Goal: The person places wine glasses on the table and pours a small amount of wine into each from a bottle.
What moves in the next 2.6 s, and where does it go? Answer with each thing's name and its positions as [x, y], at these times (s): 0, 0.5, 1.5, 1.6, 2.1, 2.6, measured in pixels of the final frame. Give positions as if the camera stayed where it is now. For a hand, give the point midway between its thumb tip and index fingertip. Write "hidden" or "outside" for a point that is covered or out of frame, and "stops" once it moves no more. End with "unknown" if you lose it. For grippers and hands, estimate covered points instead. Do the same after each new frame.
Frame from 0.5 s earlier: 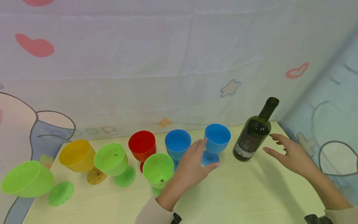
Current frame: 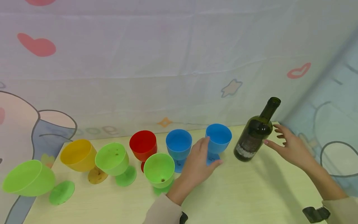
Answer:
left hand: [212, 146] [211, 140] [210, 135] [211, 134] [212, 132] unknown
right hand: [263, 131] [260, 127] [255, 126] stops

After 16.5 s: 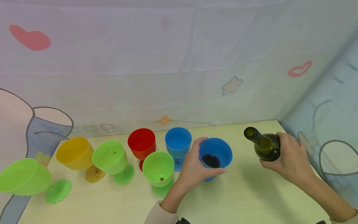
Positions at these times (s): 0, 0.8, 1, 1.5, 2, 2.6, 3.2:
dark green wine bottle: [267, 146] [273, 155] [273, 155] [275, 155] [277, 155] [279, 155] [281, 155]
blue plastic wine glass: [214, 158] [218, 152] [219, 150] [222, 149] [224, 145] [224, 143] [223, 140]
left hand: [212, 149] [215, 142] [216, 141] [220, 139] [220, 135] [220, 133] [218, 132]
right hand: [263, 147] [266, 148] [267, 147] [269, 146] [271, 147] [273, 147] [274, 148]

